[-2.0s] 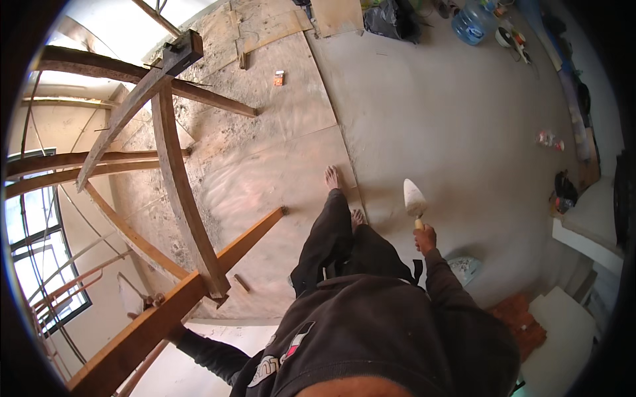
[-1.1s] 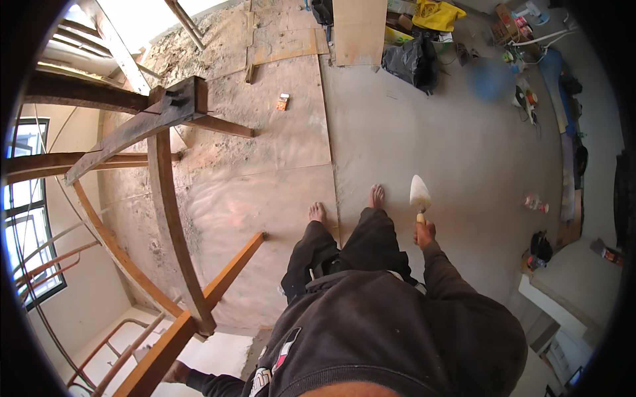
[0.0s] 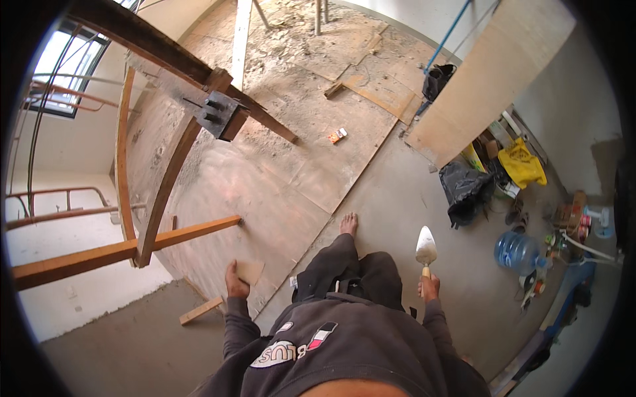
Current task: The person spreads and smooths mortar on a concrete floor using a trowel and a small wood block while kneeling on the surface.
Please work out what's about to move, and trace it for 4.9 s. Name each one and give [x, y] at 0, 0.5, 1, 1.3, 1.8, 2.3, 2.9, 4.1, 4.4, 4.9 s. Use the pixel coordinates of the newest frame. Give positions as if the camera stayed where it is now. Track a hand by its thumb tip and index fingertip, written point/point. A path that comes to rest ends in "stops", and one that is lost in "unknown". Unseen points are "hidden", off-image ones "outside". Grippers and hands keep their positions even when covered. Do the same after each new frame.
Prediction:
metal trowel with wooden handle: [426, 252] [443, 223] [448, 173] [434, 159] [405, 125] [403, 115] [358, 156] [315, 167] [301, 150] [303, 136]
small square wood block: [248, 272] [287, 275] [348, 306] [348, 309] [416, 299] [420, 282] [384, 250] [373, 205] [369, 200] [370, 201]
left hand: [233, 262]/[239, 258] [273, 273]/[278, 268] [336, 306]/[339, 304] [335, 314]/[339, 306] [404, 311]/[404, 301] [413, 300]/[410, 288] [379, 267]/[377, 253] [367, 213]/[371, 209] stops
right hand: [422, 276]/[423, 278] [452, 241]/[454, 241] [465, 181]/[466, 178] [453, 162]/[454, 159] [429, 116]/[429, 115] [422, 108]/[425, 105] [374, 141]/[374, 134] [332, 156]/[331, 150] [318, 149]/[319, 142] [321, 138]/[324, 133]

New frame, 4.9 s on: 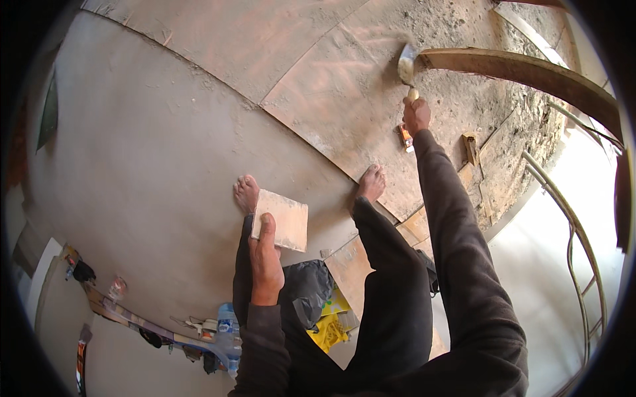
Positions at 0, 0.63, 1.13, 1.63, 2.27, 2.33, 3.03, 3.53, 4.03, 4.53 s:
metal trowel with wooden handle: [407, 71] [374, 43] [370, 65] [406, 92] [428, 107] [429, 108] [402, 125] [441, 129] [439, 148] [400, 167]
small square wood block: [281, 220] [273, 224] [274, 224] [276, 221] [276, 224] [278, 225] [279, 224] [281, 223] [286, 227] [327, 222]
right hand: [396, 101]/[401, 106] [387, 74]/[394, 77] [385, 92]/[395, 93] [411, 123]/[416, 127] [422, 134]/[426, 139] [429, 137]/[431, 144] [420, 152]/[424, 153] [441, 155]/[440, 163] [441, 171]/[440, 183] [416, 192]/[416, 198]

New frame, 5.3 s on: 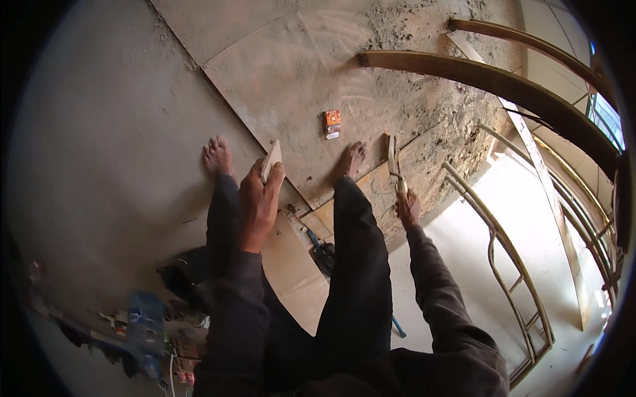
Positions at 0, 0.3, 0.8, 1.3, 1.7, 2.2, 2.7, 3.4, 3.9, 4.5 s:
metal trowel with wooden handle: [394, 163] [367, 113] [403, 111] [391, 71] [412, 74] [372, 39] [367, 38] [394, 24] [401, 34] [391, 83]
small square wood block: [271, 161] [284, 178] [319, 177] [320, 167] [324, 160] [324, 158] [322, 158] [324, 157] [322, 159] [322, 165]
left hand: [279, 165]/[264, 162] [286, 172]/[283, 169] [322, 174]/[313, 168] [324, 164]/[317, 162] [327, 158]/[320, 156] [328, 157]/[319, 155] [326, 156]/[317, 156] [328, 157]/[319, 155] [325, 156]/[316, 157] [324, 162]/[319, 162]
right hand: [400, 190]/[398, 198] [382, 140]/[388, 143] [408, 132]/[405, 139] [408, 79]/[409, 90] [413, 84]/[415, 94] [401, 70]/[409, 63] [403, 63]/[407, 62] [414, 51]/[418, 53] [412, 61]/[416, 64] [397, 110]/[402, 110]

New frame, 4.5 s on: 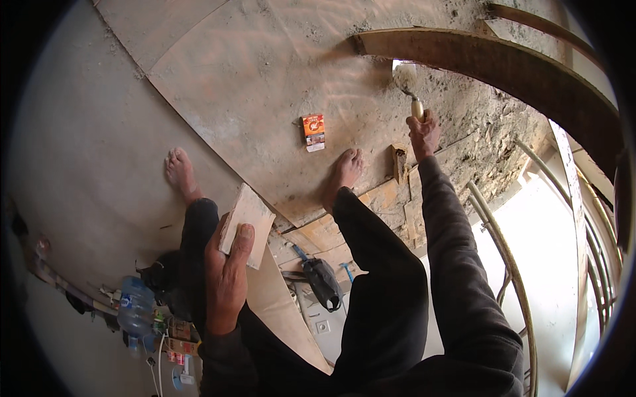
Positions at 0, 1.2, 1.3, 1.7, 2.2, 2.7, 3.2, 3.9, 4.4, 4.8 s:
metal trowel with wooden handle: [406, 80] [388, 83] [393, 81] [422, 98] [437, 110] [427, 122] [396, 105] [409, 71] [428, 68] [413, 24]
small square wood block: [247, 224] [252, 233] [251, 232] [245, 239] [252, 238] [255, 239] [259, 240] [261, 233] [256, 229] [249, 223]
left hand: [244, 225]/[249, 215] [250, 235]/[246, 214] [248, 234]/[244, 215] [240, 241]/[238, 221] [250, 242]/[246, 222] [251, 242]/[248, 225] [256, 242]/[255, 224] [259, 237]/[252, 214] [256, 230]/[260, 216] [247, 226]/[249, 212]
right hand: [410, 118]/[418, 117] [406, 116]/[413, 121] [412, 112]/[419, 116] [420, 127]/[418, 140] [432, 142]/[431, 148] [426, 152]/[422, 162] [413, 140]/[413, 144] [424, 99]/[427, 110] [439, 92]/[436, 100] [431, 71]/[434, 78]

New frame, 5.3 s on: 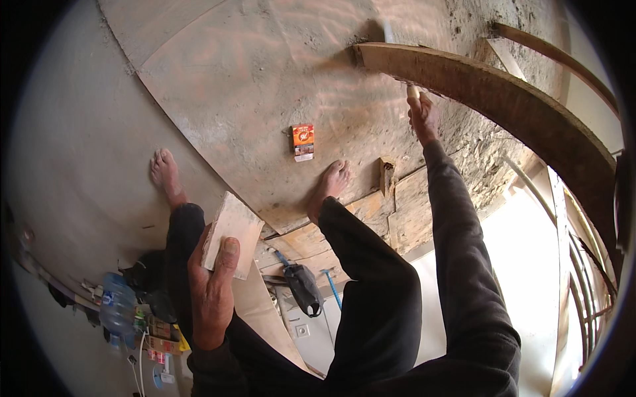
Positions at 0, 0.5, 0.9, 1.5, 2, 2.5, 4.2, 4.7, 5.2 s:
metal trowel with wooden handle: [390, 38] [442, 96] [445, 106] [450, 120] [407, 166] [320, 134] [348, 126] [318, 101] [283, 68]
small square wood block: [234, 234] [232, 236] [233, 238] [236, 244] [240, 253] [243, 255] [204, 265] [209, 261] [206, 260]
left hand: [227, 240]/[230, 225] [223, 241]/[223, 223] [226, 247]/[222, 227] [229, 250]/[223, 229] [235, 255]/[237, 238] [244, 254]/[247, 238] [207, 265]/[213, 246] [204, 262]/[212, 245] [204, 260]/[212, 246]
right hand: [411, 97]/[411, 103] [443, 88]/[442, 102] [474, 101]/[469, 113] [448, 142]/[445, 154] [412, 191]/[410, 188] [344, 171]/[353, 171] [343, 167]/[350, 170] [311, 141]/[313, 147] [290, 121]/[300, 125]

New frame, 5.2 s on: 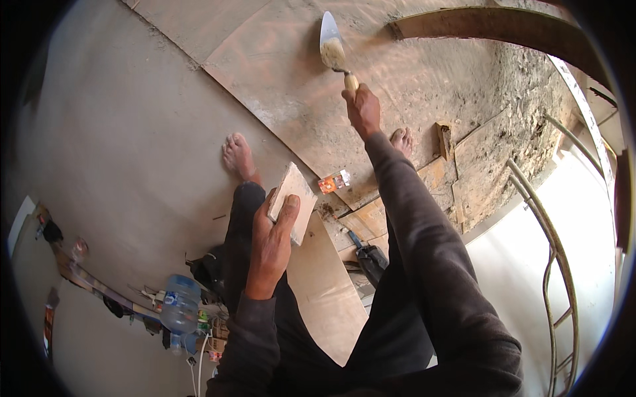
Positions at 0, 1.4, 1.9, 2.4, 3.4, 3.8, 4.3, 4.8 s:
metal trowel with wooden handle: [333, 52] [427, 7] [427, 8] [422, 79] [386, 77] [397, 76] [435, 99] [447, 2]
small square wood block: [292, 202] [318, 183] [321, 179] [314, 181] [310, 191] [305, 188] [302, 192] [321, 182]
left hand: [291, 197]/[297, 192] [318, 180]/[317, 174] [321, 174]/[320, 167] [316, 174]/[317, 168] [308, 185]/[309, 178] [304, 183]/[304, 175] [299, 187]/[302, 178] [319, 181]/[317, 171]
right hand: [349, 95]/[358, 99] [481, 42]/[476, 31] [484, 44]/[479, 35] [455, 111]/[455, 110] [381, 107]/[377, 111] [397, 105]/[393, 111] [440, 140]/[441, 140] [491, 42]/[492, 29]

